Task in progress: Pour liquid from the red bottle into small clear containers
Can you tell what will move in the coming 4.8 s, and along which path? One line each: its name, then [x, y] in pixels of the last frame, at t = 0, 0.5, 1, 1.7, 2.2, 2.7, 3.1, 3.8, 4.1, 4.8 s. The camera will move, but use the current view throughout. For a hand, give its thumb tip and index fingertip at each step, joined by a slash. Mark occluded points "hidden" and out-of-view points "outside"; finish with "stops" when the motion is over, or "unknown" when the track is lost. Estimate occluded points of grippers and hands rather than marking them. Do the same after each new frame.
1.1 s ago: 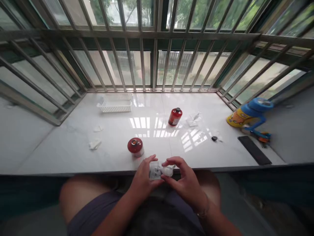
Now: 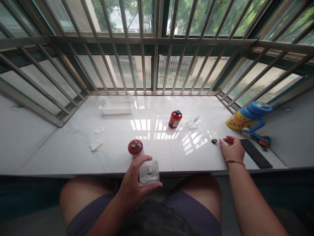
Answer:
small clear square container: [149, 172] [159, 164] [154, 171] [127, 178] [132, 171] [141, 165] [141, 166] [147, 171] stops
red bottle: [136, 149] [136, 149] [136, 149] [136, 149] [162, 152] [167, 152] [169, 156] [166, 161] stops
left hand: [158, 184]/[147, 158] [167, 175]/[158, 152] [162, 181]/[153, 158] [139, 187]/[122, 162] [142, 176]/[130, 160] [145, 171]/[136, 156] [145, 173]/[137, 156] [153, 178]/[146, 159] stops
right hand: [219, 140]/[226, 137] [218, 138]/[223, 135] [203, 137]/[204, 135] [130, 158]/[140, 140] [159, 159]/[163, 143] [159, 157]/[170, 145] [167, 162]/[170, 146] [172, 161]/[164, 149] stops

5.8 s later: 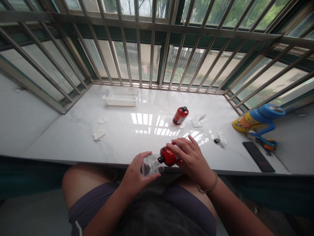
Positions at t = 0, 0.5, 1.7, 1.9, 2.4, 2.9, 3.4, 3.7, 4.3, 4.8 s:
red bottle: [171, 155] [172, 154] [173, 152] [173, 152] [173, 151] [175, 150] [176, 149] [175, 149] [177, 147] [177, 147]
right hand: [179, 154]/[167, 145] [179, 153]/[167, 145] [179, 151]/[167, 145] [179, 151]/[168, 145] [179, 151]/[168, 144] [179, 151]/[169, 143] [180, 150]/[169, 143] [180, 150]/[169, 143] [180, 149]/[170, 142] [181, 147]/[170, 141]

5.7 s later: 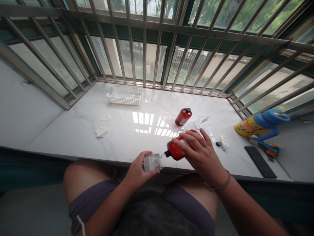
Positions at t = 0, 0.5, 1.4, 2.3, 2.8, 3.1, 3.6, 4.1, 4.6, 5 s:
small clear square container: [153, 163] [153, 161] [157, 157] [158, 156] [159, 155] [159, 155] [161, 154] stops
red bottle: [182, 146] [182, 144] [184, 141] [185, 137] [187, 136] [188, 135] [188, 134] [188, 133] stops
left hand: [158, 171]/[151, 153] [159, 171]/[152, 153] [164, 168]/[156, 149] [164, 165]/[156, 146] [164, 165]/[156, 146] [165, 164]/[156, 145] stops
right hand: [185, 147]/[174, 140] [185, 146]/[174, 139] [187, 144]/[174, 137] [189, 141]/[175, 135] [190, 139]/[174, 134] [190, 138]/[174, 133] [190, 137]/[176, 134] [189, 137]/[174, 134] stops

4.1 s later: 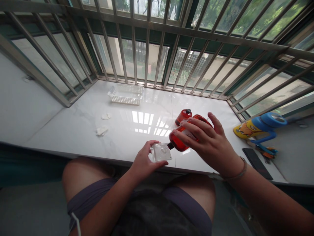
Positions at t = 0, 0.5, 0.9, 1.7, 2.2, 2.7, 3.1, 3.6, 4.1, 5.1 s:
small clear square container: [161, 153] [161, 152] [162, 152] [163, 150] [163, 149] [163, 148] [163, 148] [133, 147] [132, 145] [151, 148]
red bottle: [189, 133] [189, 132] [189, 131] [188, 130] [188, 127] [188, 127] [185, 127] [192, 143] [185, 151] [174, 150]
left hand: [166, 163]/[158, 143] [166, 163]/[158, 144] [166, 162]/[158, 143] [168, 161]/[160, 142] [169, 159]/[160, 140] [168, 158]/[160, 139] [168, 158]/[160, 139] [138, 153]/[129, 140] [138, 151]/[128, 140] [155, 154]/[149, 142]
right hand: [190, 137]/[175, 133] [190, 136]/[174, 133] [191, 136]/[173, 133] [189, 134]/[170, 136] [190, 132]/[170, 135] [189, 132]/[169, 133] [187, 132]/[171, 128] [184, 148]/[194, 136] [178, 153]/[187, 142] [189, 152]/[191, 139]

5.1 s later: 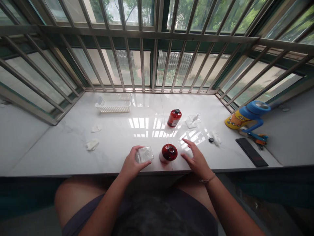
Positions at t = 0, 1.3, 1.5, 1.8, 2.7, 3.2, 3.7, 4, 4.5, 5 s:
small clear square container: [145, 155] [142, 158] [142, 158] [142, 158] [142, 158] [142, 158] [142, 158] [142, 158] [143, 157] [153, 161]
red bottle: [168, 154] [168, 153] [170, 155] [170, 154] [170, 155] [170, 153] [168, 151] [170, 143] [172, 130] [172, 130]
black bottle cap: [211, 140] [180, 149] [173, 151] [172, 150] [173, 151] [171, 149] [169, 148] [174, 141] [174, 123] [174, 123]
left hand: [149, 161]/[142, 149] [174, 159]/[173, 141] [175, 160]/[173, 142] [175, 160]/[172, 142] [174, 160]/[172, 143] [173, 159]/[169, 141] [168, 154]/[167, 142] [170, 158]/[163, 141] [146, 161]/[139, 145] [155, 169]/[151, 152]
right hand: [182, 153]/[184, 139] [173, 154]/[167, 147] [172, 156]/[172, 147] [175, 158]/[179, 149] [175, 156]/[182, 153] [172, 151]/[179, 150] [170, 151]/[177, 151] [174, 143]/[177, 142] [190, 130]/[192, 126] [210, 141]/[212, 139]

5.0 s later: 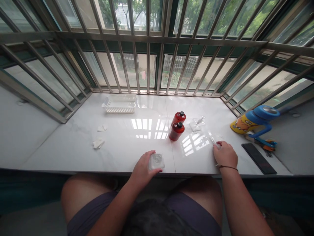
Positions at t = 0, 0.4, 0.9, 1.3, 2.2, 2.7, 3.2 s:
white pump head with tube: [217, 144] [184, 158] [170, 164] [159, 161] stops
right hand: [215, 145]/[216, 143] [184, 160]/[184, 154] [172, 166]/[165, 162] [162, 164]/[156, 152] [164, 170]/[170, 152] [163, 168]/[170, 150] [158, 163]/[166, 149]

